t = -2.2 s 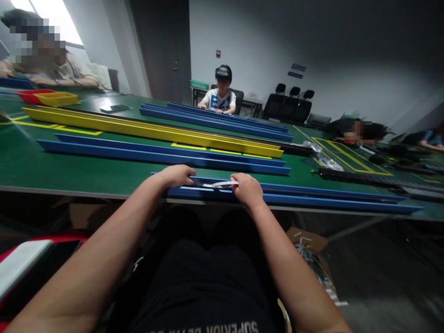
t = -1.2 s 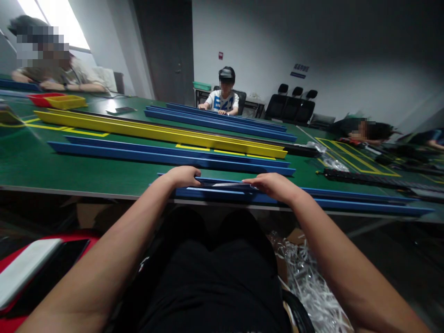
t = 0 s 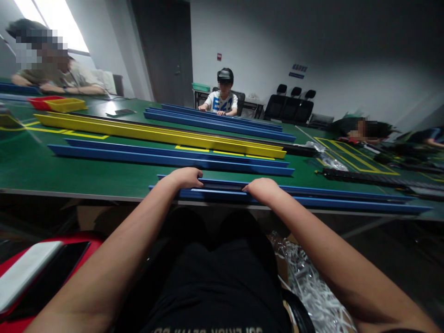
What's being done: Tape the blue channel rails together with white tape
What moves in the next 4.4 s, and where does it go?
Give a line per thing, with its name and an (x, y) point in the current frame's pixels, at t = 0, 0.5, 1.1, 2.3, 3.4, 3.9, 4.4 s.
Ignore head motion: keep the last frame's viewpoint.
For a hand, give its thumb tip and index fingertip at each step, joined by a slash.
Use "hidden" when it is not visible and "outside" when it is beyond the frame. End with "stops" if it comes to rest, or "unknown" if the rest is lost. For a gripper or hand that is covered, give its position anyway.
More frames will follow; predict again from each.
long blue channel rail: (284, 196) (284, 196) (280, 195) (260, 194) (257, 193) (253, 193) (251, 193)
left hand: (202, 186)/(200, 183) (221, 188)/(219, 184) (233, 188)/(230, 185) (209, 187)/(206, 183) (213, 187)/(211, 184) (231, 188)/(228, 186) (232, 188)/(227, 186)
right hand: (252, 192)/(243, 191) (252, 192)/(244, 191) (251, 191)/(247, 192) (243, 192)/(239, 193) (243, 194)/(240, 194) (242, 191)/(240, 192) (255, 187)/(243, 188)

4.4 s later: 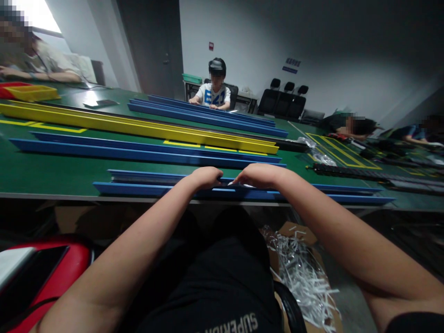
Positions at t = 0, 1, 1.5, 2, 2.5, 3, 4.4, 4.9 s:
long blue channel rail: (243, 190) (219, 187) (220, 188) (221, 188) (221, 188) (219, 188) (192, 187) (194, 188)
left hand: (223, 185)/(218, 183) (197, 183)/(194, 181) (196, 183)/(195, 180) (196, 184)/(195, 180) (199, 184)/(196, 181) (209, 185)/(206, 182) (202, 185)/(199, 184) (202, 184)/(199, 183)
right hand: (246, 184)/(235, 185) (236, 189)/(234, 191) (235, 186)/(234, 187) (238, 189)/(235, 191) (240, 191)/(237, 193) (238, 190)/(237, 192) (239, 180)/(235, 178) (245, 178)/(242, 178)

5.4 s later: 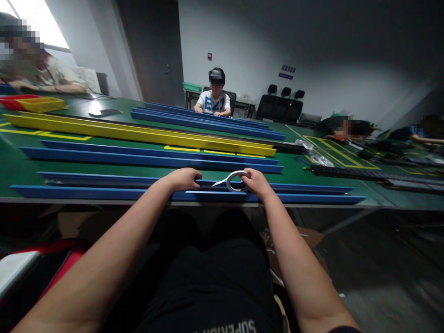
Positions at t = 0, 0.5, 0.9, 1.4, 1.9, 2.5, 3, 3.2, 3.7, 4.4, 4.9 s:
right hand: (241, 176)/(243, 180) (241, 177)/(241, 179) (241, 176)/(243, 180) (242, 177)/(242, 180) (243, 177)/(242, 178) (243, 176)/(242, 178) (243, 176)/(241, 178) (243, 176)/(241, 178) (237, 183)/(226, 176) (239, 184)/(226, 182) (241, 189)/(231, 188)

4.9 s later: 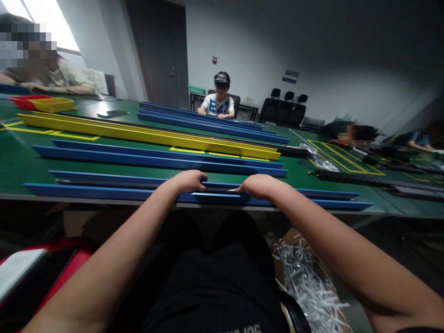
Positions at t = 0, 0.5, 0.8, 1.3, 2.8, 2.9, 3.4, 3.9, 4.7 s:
long blue channel rail: (203, 192) (202, 192) (203, 193) (197, 191) (182, 191) stops
left hand: (206, 189)/(206, 185) (206, 189)/(205, 184) (207, 189)/(206, 185) (229, 192)/(227, 188) (207, 189)/(204, 188) (206, 189)/(203, 188) (205, 189)/(204, 186) (206, 189)/(203, 187) (209, 189)/(207, 187)
right hand: (247, 192)/(238, 191) (246, 194)/(238, 194) (246, 194)/(237, 194) (245, 195)/(237, 194) (227, 189)/(231, 185) (226, 189)/(228, 181) (239, 189)/(229, 187) (242, 194)/(231, 193) (242, 194)/(231, 193)

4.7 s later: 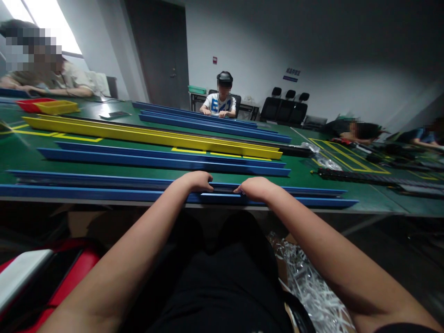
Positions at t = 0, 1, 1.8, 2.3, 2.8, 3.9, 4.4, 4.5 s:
white tape roll: hidden (259, 188) (229, 186) (230, 186) (231, 185) (235, 183) stops
long blue channel rail: (182, 191) (181, 191) (167, 189) stops
left hand: (211, 190)/(210, 187) (230, 190)/(229, 187) (207, 188)/(204, 187) (204, 188)/(202, 186) (207, 189)/(207, 185) stops
right hand: (245, 194)/(234, 193) (257, 187)/(256, 186) (234, 184)/(238, 184) (237, 184)/(234, 184) (239, 184)/(235, 183) (241, 181)/(234, 180) stops

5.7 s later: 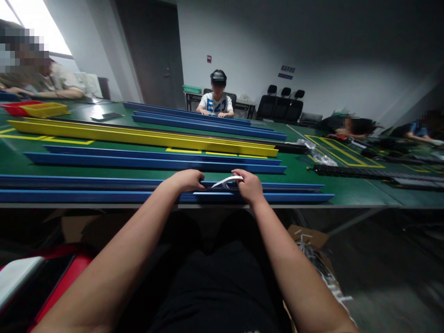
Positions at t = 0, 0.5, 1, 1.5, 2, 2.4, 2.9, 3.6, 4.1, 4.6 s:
white tape roll: (232, 182) (233, 182) (233, 182) (234, 183) (233, 184) (234, 184) (237, 184) (240, 182) (236, 185) (219, 185)
long blue channel rail: (160, 191) (161, 190) (160, 190) (160, 190) (160, 190) (160, 191) (161, 191) (161, 190) (160, 191) (146, 191)
left hand: (206, 189)/(202, 186) (210, 190)/(206, 187) (211, 189)/(208, 186) (210, 189)/(209, 186) (213, 189)/(212, 185) (215, 189)/(213, 186) (217, 188)/(217, 185) (224, 189)/(222, 187) (224, 189)/(221, 186) (203, 188)/(198, 186)
right hand: (237, 175)/(232, 172) (238, 177)/(232, 172) (238, 177)/(232, 172) (237, 178)/(231, 173) (237, 178)/(231, 175) (237, 177)/(232, 175) (241, 176)/(237, 175) (245, 176)/(242, 175) (242, 184)/(239, 180) (226, 185)/(220, 179)

